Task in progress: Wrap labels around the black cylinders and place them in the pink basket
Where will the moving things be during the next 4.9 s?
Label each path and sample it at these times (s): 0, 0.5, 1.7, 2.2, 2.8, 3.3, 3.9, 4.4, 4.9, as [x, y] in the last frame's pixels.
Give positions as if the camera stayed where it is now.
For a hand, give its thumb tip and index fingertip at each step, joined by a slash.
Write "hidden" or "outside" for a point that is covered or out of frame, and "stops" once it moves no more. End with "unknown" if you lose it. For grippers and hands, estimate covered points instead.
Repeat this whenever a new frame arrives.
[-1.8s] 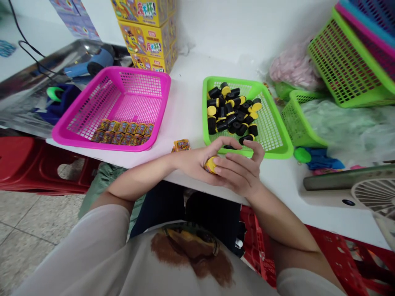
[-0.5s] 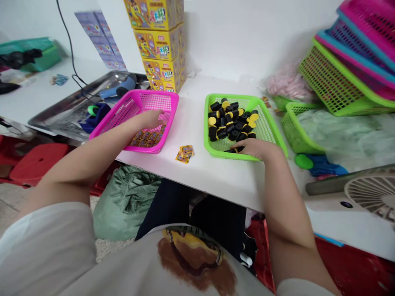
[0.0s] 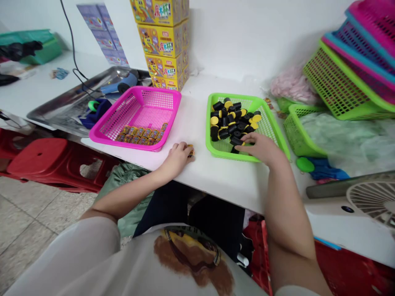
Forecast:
black cylinder with yellow cap: [238, 142] [239, 141] [239, 140] [254, 124] [240, 143] [249, 139] [245, 142] [236, 140] [232, 132]
yellow printed label sleeve: [191, 152] [189, 149] [198, 151] [228, 137] [225, 143] [230, 145] [228, 146] [222, 141] [221, 136]
left hand: [192, 157]/[193, 151] [182, 157]/[188, 155] [205, 158]/[203, 143] [223, 136]/[229, 133] [225, 144]/[229, 141] [220, 141]/[231, 140] [220, 140]/[234, 140] [233, 149]/[232, 137] [232, 143]/[224, 133]
right hand: [235, 148]/[241, 143] [236, 146]/[241, 142] [236, 145]/[241, 139] [250, 129]/[255, 123] [242, 145]/[240, 135] [259, 135]/[246, 130] [250, 137]/[240, 133] [233, 144]/[234, 133] unknown

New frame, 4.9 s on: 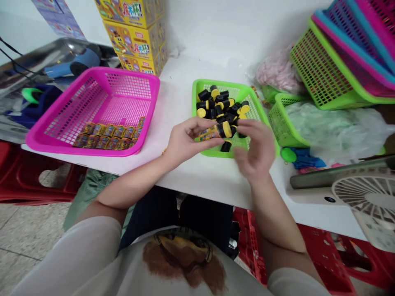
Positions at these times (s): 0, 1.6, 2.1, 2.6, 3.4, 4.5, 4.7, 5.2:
black cylinder with yellow cap: [222, 130] [207, 157] [210, 155] [207, 161] [130, 113] [132, 123] stops
black cylinder with yellow cap: hidden hidden hidden hidden [227, 143] [228, 132] stops
yellow printed label sleeve: hidden hidden hidden hidden [174, 150] [178, 149] [177, 150] [204, 145]

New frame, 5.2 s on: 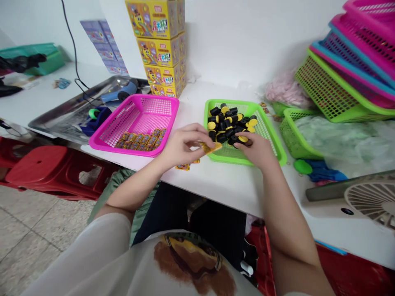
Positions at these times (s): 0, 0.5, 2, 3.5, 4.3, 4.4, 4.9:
black cylinder with yellow cap: [238, 140] [248, 131] [224, 140] [213, 166] [145, 118] [149, 123] [150, 128]
yellow printed label sleeve: [212, 148] [227, 141] [219, 143] hidden hidden hidden hidden
left hand: [208, 148]/[212, 148] [224, 145]/[228, 129] [228, 151]/[211, 115] [225, 186]/[232, 156] [151, 122]/[148, 120] [153, 126]/[152, 124] [155, 129]/[155, 124]
right hand: [234, 144]/[233, 136] [245, 133]/[247, 123] [230, 147]/[228, 140] [219, 176]/[210, 168] [231, 157]/[236, 139] [234, 157]/[236, 141] [232, 155]/[229, 146]

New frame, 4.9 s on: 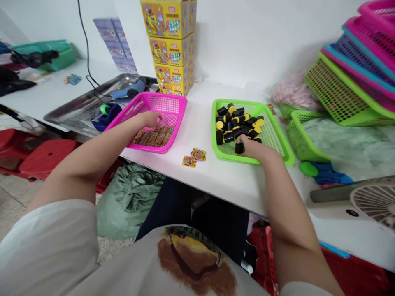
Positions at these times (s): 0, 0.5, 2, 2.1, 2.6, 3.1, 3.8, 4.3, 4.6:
black cylinder with yellow cap: [240, 147] [242, 140] [244, 139] [243, 136] [243, 141] [244, 144] [235, 149] [238, 142] [240, 137]
yellow printed label sleeve: [198, 154] hidden [231, 143] [230, 142] [233, 146] [232, 150] [229, 153] [230, 148] [230, 145]
right hand: [238, 155]/[235, 145] [239, 146]/[237, 134] [252, 136]/[250, 133] [249, 133]/[247, 131] [245, 142]/[245, 137] [245, 146]/[245, 141] [238, 152]/[235, 147] [246, 149]/[241, 150] [248, 149]/[245, 150]

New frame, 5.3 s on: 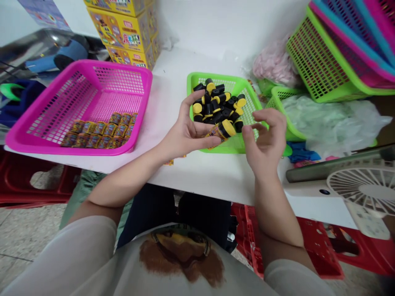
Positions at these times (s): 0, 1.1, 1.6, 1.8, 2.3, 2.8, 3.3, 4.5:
black cylinder with yellow cap: [225, 129] [211, 151] [209, 153] [209, 155] [207, 156] [209, 148] [170, 147] [103, 119]
black cylinder with yellow cap: hidden hidden hidden hidden hidden hidden [237, 119] [242, 112]
left hand: [220, 143]/[205, 93] [226, 165]/[212, 129] [230, 165]/[210, 131] [232, 170]/[213, 134] [223, 180]/[225, 136] [225, 170]/[217, 147] [176, 158]/[168, 143] [181, 156]/[169, 153]
right hand: [245, 131]/[250, 115] [204, 157]/[201, 148] [204, 161]/[202, 154] [204, 162]/[202, 157] [208, 163]/[202, 160] [208, 156]/[212, 152] [226, 130]/[228, 125] [231, 120]/[235, 115]

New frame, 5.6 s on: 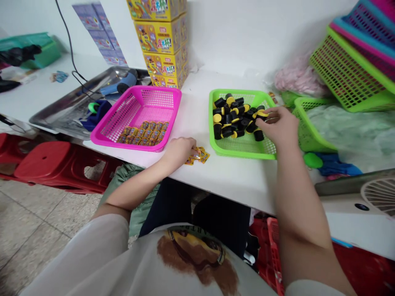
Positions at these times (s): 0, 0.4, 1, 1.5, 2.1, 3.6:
black cylinder with yellow cap: [267, 115] [259, 119] [243, 128] [243, 127] [244, 127] [230, 137]
yellow printed label sleeve: [195, 152] [227, 125] [227, 132] [229, 131] [231, 134] [221, 139]
left hand: [195, 151]/[192, 149] [223, 123]/[229, 97] [220, 137]/[227, 119] [222, 135]/[231, 115] [224, 138]/[237, 127] [230, 149]/[229, 119]

